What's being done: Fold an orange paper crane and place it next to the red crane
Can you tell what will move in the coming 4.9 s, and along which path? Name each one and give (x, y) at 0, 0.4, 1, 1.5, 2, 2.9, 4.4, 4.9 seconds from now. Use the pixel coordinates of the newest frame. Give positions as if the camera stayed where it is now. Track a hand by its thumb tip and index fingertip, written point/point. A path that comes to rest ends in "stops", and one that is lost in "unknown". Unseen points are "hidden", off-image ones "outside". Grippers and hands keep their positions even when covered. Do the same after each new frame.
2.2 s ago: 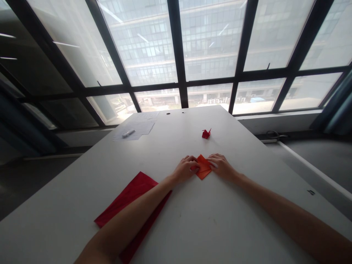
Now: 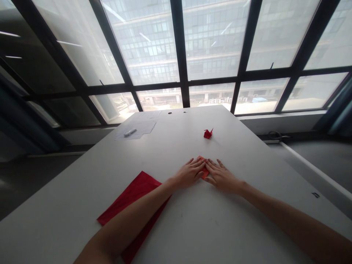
left hand: (203, 172)/(208, 161) (204, 174)/(207, 162) (201, 168)/(205, 168) (201, 168)/(206, 169) (199, 168)/(204, 164) (200, 169)/(207, 163) (199, 166)/(201, 154) (202, 172)/(206, 161)
right hand: (204, 179)/(202, 163) (211, 166)/(216, 156) (214, 161)/(212, 158) (213, 163)/(210, 165) (209, 168)/(205, 161) (206, 176)/(203, 164) (207, 173)/(204, 161) (208, 171)/(208, 158)

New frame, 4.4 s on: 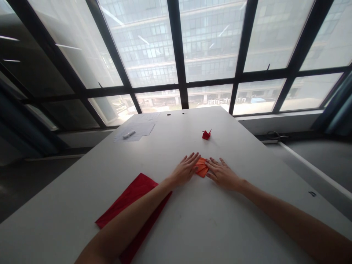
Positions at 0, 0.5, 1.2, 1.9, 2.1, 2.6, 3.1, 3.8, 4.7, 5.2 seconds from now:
left hand: (198, 167)/(200, 155) (201, 173)/(205, 162) (198, 168)/(203, 166) (198, 166)/(203, 163) (192, 163)/(199, 158) (196, 164)/(197, 160) (196, 165)/(198, 163) (194, 162)/(196, 155) (194, 165)/(201, 164) (197, 161)/(198, 161)
right hand: (206, 174)/(203, 162) (207, 172)/(207, 158) (210, 166)/(204, 162) (207, 171)/(203, 164) (211, 169)/(205, 162) (211, 166)/(209, 164) (212, 166)/(208, 162) (214, 162)/(211, 161) (208, 168)/(203, 169) (210, 163)/(207, 155)

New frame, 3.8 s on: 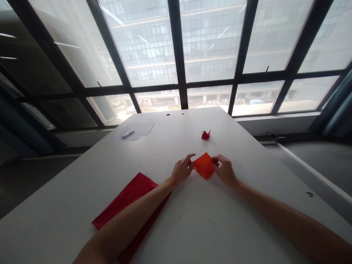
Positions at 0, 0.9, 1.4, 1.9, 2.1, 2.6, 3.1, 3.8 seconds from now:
orange origami paper: (204, 166) (202, 169) (202, 168) (198, 167) (198, 166) (196, 167) (198, 170) (197, 170)
left hand: (193, 162)/(196, 155) (193, 166)/(201, 164) (197, 161)/(197, 161) (194, 161)/(192, 157) (194, 161)/(192, 156) (193, 163)/(193, 151) (197, 163)/(197, 156) (195, 161)/(196, 155)
right hand: (214, 162)/(210, 162) (207, 169)/(202, 169) (209, 163)/(206, 156) (206, 172)/(203, 163) (205, 174)/(202, 165) (203, 175)/(198, 166) (204, 174)/(204, 176) (204, 175)/(201, 176)

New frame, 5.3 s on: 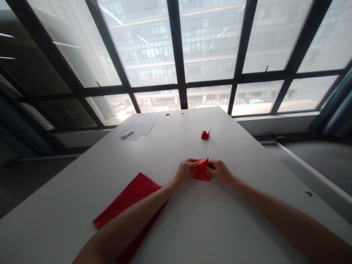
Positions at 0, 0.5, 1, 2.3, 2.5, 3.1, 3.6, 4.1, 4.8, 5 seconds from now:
orange origami paper: (202, 169) (199, 167) (196, 169) (201, 170) (203, 171) (205, 174) (205, 176) (204, 176) (203, 169) (203, 166)
left hand: (196, 167)/(202, 163) (194, 163)/(195, 165) (187, 156)/(187, 148) (189, 160)/(191, 155) (190, 161)/(193, 157) (189, 163)/(193, 163) (200, 167)/(203, 164) (197, 166)/(201, 164) (203, 177)/(205, 162) (203, 177)/(203, 162)
right hand: (205, 167)/(204, 168) (206, 166)/(201, 161) (203, 171)/(197, 168) (210, 170)/(204, 169) (211, 167)/(207, 169) (211, 169)/(201, 169) (208, 172)/(201, 168) (211, 178)/(201, 168) (208, 170)/(201, 165) (199, 181)/(199, 164)

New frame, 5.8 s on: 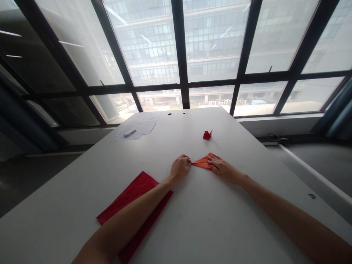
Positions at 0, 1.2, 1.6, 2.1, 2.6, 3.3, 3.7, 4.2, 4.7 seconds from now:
left hand: (190, 163)/(192, 163) (186, 164)/(195, 164) (194, 165)/(194, 166) (204, 173)/(207, 160) (208, 180)/(209, 162) (207, 179)/(207, 162) (209, 182)/(209, 163) (208, 181)/(210, 165) (207, 178)/(210, 166)
right hand: (211, 166)/(205, 162) (211, 166)/(206, 162) (212, 167)/(205, 160) (209, 167)/(203, 161) (205, 169)/(203, 159) (207, 168)/(202, 160) (205, 171)/(203, 159) (219, 158)/(215, 150) (223, 157)/(219, 154)

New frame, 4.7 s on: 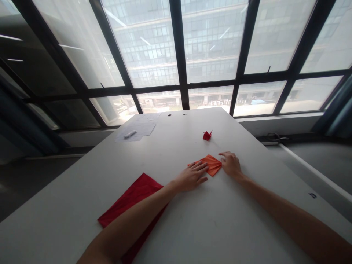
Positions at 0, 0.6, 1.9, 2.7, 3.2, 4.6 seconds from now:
orange origami paper: (211, 165) (211, 166) (208, 158) (206, 168) (207, 169) (205, 164)
left hand: (208, 179)/(211, 167) (208, 178)/(210, 167) (195, 162)/(200, 151) (207, 182)/(206, 164) (205, 181)/(207, 171) (199, 167)/(203, 157)
right hand: (223, 158)/(219, 154) (225, 159)/(219, 154) (217, 162)/(214, 165) (215, 167)/(208, 168) (214, 166)/(209, 166) (211, 165)/(207, 165)

